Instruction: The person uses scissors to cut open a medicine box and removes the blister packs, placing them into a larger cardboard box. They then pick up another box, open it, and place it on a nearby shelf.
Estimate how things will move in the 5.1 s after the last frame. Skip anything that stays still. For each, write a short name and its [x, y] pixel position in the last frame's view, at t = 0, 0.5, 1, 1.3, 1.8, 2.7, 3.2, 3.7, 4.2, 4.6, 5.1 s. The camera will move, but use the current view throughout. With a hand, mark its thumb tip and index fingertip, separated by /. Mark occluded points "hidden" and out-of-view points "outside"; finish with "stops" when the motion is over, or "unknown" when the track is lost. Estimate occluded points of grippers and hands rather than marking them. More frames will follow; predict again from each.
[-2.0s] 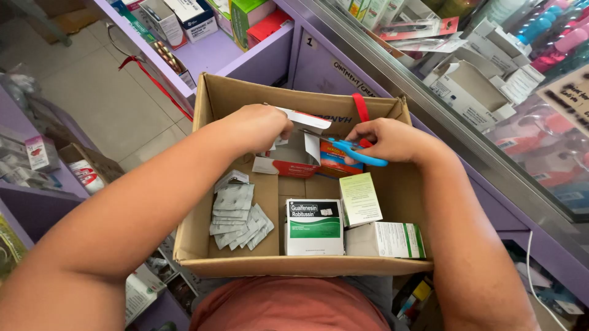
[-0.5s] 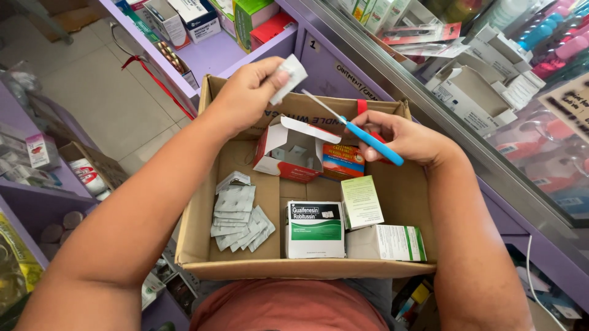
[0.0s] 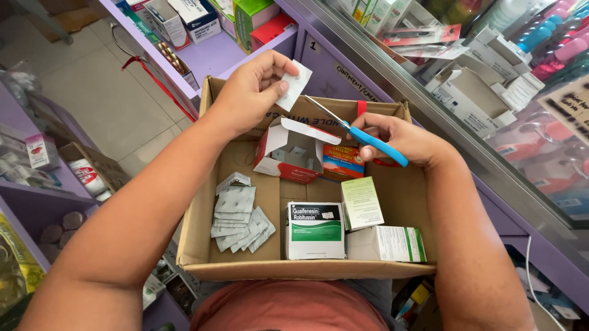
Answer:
blue-handled scissors: [357, 132] [357, 133] [351, 132] [350, 132] [350, 132] [378, 138] [388, 160] hidden hidden hidden hidden
small silver foil tablet pack: [293, 85] [306, 102] [310, 107] [310, 107] [309, 108] [317, 127] [323, 154] [315, 160] [310, 159] [311, 162] [315, 165]
left hand: [286, 86]/[293, 74] [296, 107]/[313, 86] [301, 111]/[318, 90] [301, 111]/[318, 90] [298, 111]/[316, 90] [306, 128]/[328, 113] [313, 151]/[336, 147] [306, 155]/[327, 156] [302, 155]/[320, 153] [304, 158]/[321, 157] [310, 162]/[324, 162]
right hand: [360, 159]/[352, 138] [360, 160]/[350, 136] [355, 163]/[347, 139] [353, 161]/[347, 139] [356, 159]/[347, 139] [382, 170]/[388, 133] [406, 169]/[399, 157] [369, 165]/[369, 168] [369, 164]/[371, 167] [364, 161]/[365, 164] [363, 158]/[363, 160]

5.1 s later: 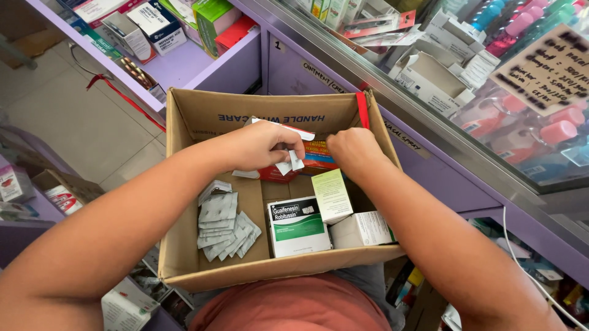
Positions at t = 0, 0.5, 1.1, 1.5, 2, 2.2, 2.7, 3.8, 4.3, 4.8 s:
red and white medicine box: [275, 168] [275, 168] [275, 168] [275, 168] [275, 168] [275, 168] [259, 156] [246, 169] [242, 164] [246, 169]
small silver foil tablet pack: [290, 163] [286, 154] [270, 143] [276, 143] hidden hidden hidden hidden hidden hidden
left hand: [285, 160]/[299, 158] [281, 149]/[297, 148] [271, 140]/[276, 136] [276, 139]/[279, 123] [260, 139]/[266, 136] [248, 146]/[258, 142] [244, 145]/[252, 139] [246, 184]/[247, 178] [244, 191]/[245, 189] [264, 160]/[275, 149]
right hand: [342, 150]/[342, 152] [325, 140]/[323, 130] [280, 140]/[282, 128] [285, 135]/[287, 118] [279, 142]/[278, 133] [272, 142]/[272, 134] [280, 154]/[276, 146] [276, 132]/[270, 131] [274, 132]/[262, 131] [280, 127]/[272, 127]

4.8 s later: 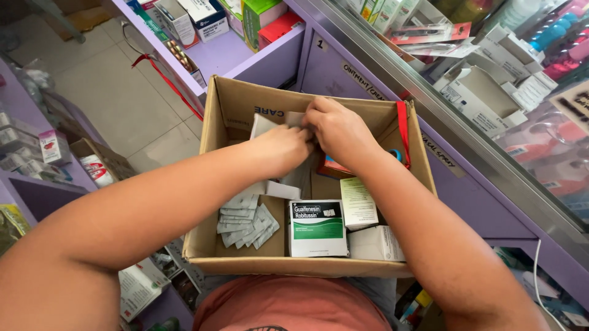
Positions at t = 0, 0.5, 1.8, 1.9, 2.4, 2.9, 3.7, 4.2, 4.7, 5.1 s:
red and white medicine box: [283, 164] [282, 162] [291, 163] [291, 164] [292, 164] [293, 164] [293, 163] [293, 164] [296, 169] [304, 174]
left hand: [292, 157]/[305, 148] [278, 203]/[287, 154] [289, 206]/[280, 160] [288, 205]/[281, 156] [290, 206]/[281, 159] [292, 204]/[279, 158] [293, 207]/[284, 158] [293, 207]/[284, 153] [302, 155]/[304, 139] [318, 117]/[326, 110]
right hand: [316, 126]/[309, 125] [309, 153]/[307, 145] [309, 180]/[303, 176] [308, 183]/[303, 182] [315, 177]/[306, 174] [316, 178]/[306, 169] [314, 182]/[309, 179] [315, 174]/[311, 170] [313, 156]/[323, 131] [318, 129]/[322, 118]

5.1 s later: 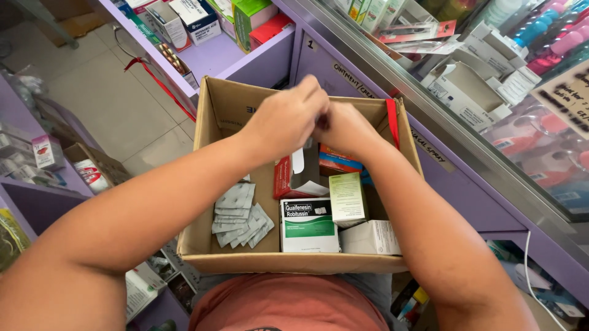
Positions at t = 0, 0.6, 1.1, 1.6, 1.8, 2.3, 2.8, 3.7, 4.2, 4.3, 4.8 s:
red and white medicine box: [299, 173] [294, 168] [294, 168] [295, 165] [299, 165] [285, 167] [275, 168] [289, 165] [281, 167] [279, 168] [273, 166]
folded white paper leaflet: hidden [278, 84] [272, 154] [264, 169] [264, 169] hidden hidden hidden hidden hidden hidden
left hand: [311, 116]/[319, 109] [252, 63]/[263, 29] [261, 141]/[266, 138] [264, 146]/[275, 143] [276, 141]/[295, 131] [291, 154]/[285, 123] [263, 139]/[292, 110] [277, 124]/[300, 94] [272, 127]/[272, 128] [269, 121]/[271, 123] [270, 139]/[276, 135]
right hand: [312, 129]/[316, 117] [286, 121]/[297, 102] [273, 166]/[265, 151] [307, 138]/[315, 133] [326, 148]/[330, 147] [303, 156]/[290, 144] [304, 154]/[306, 143] [316, 129]/[317, 120] [299, 137]/[300, 126] stops

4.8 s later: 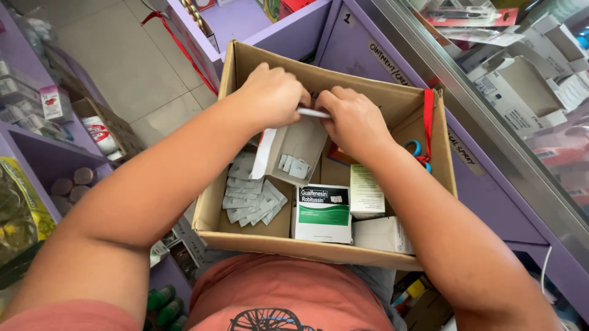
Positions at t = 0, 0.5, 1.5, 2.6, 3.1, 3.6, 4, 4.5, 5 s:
red and white medicine box: [294, 147] [283, 137] [275, 146] [276, 135] [270, 149] [288, 142] [282, 140] [283, 141] [295, 143]
silver blister packs with red print: [266, 205] [266, 205] [257, 206] [269, 176] [305, 130] [301, 120] [297, 124] [302, 127] [314, 112]
left hand: [293, 118]/[299, 115] [294, 98]/[299, 88] [268, 160]/[310, 123] [274, 106]/[274, 105] [279, 104]/[275, 106] [300, 93]/[295, 83] [289, 87]/[294, 74] [298, 96]/[307, 91] [299, 103]/[302, 100]
right hand: [325, 121]/[323, 109] [264, 199]/[270, 188] [282, 213]/[261, 195] [289, 170]/[284, 166] [320, 122]/[317, 116] [316, 121]/[323, 110] [308, 121]/[315, 111] [317, 123]/[323, 114] [324, 108]/[328, 99]

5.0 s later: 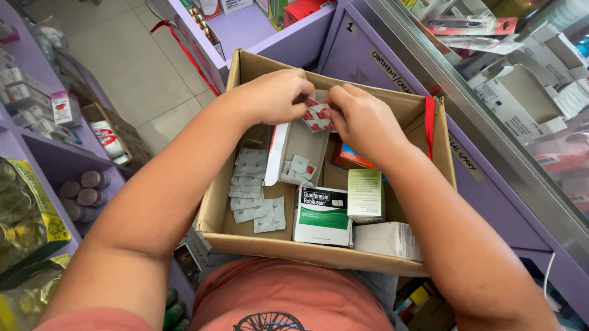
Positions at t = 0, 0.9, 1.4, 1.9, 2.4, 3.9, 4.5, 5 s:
silver blister packs with red print: [318, 117] [312, 113] [318, 105] [316, 112] [316, 114] [307, 123] [295, 149] [294, 152]
left hand: [303, 108]/[306, 105] [307, 97]/[303, 100] [302, 110]/[301, 101] [298, 116]/[304, 100] [295, 118]/[299, 105] [284, 115]/[304, 109] stops
right hand: [328, 112]/[331, 104] [328, 110]/[335, 105] [334, 106]/[340, 105] [320, 112]/[325, 101] [323, 116]/[330, 109] [313, 119]/[325, 114] [305, 156]/[303, 139] [308, 165]/[306, 144]

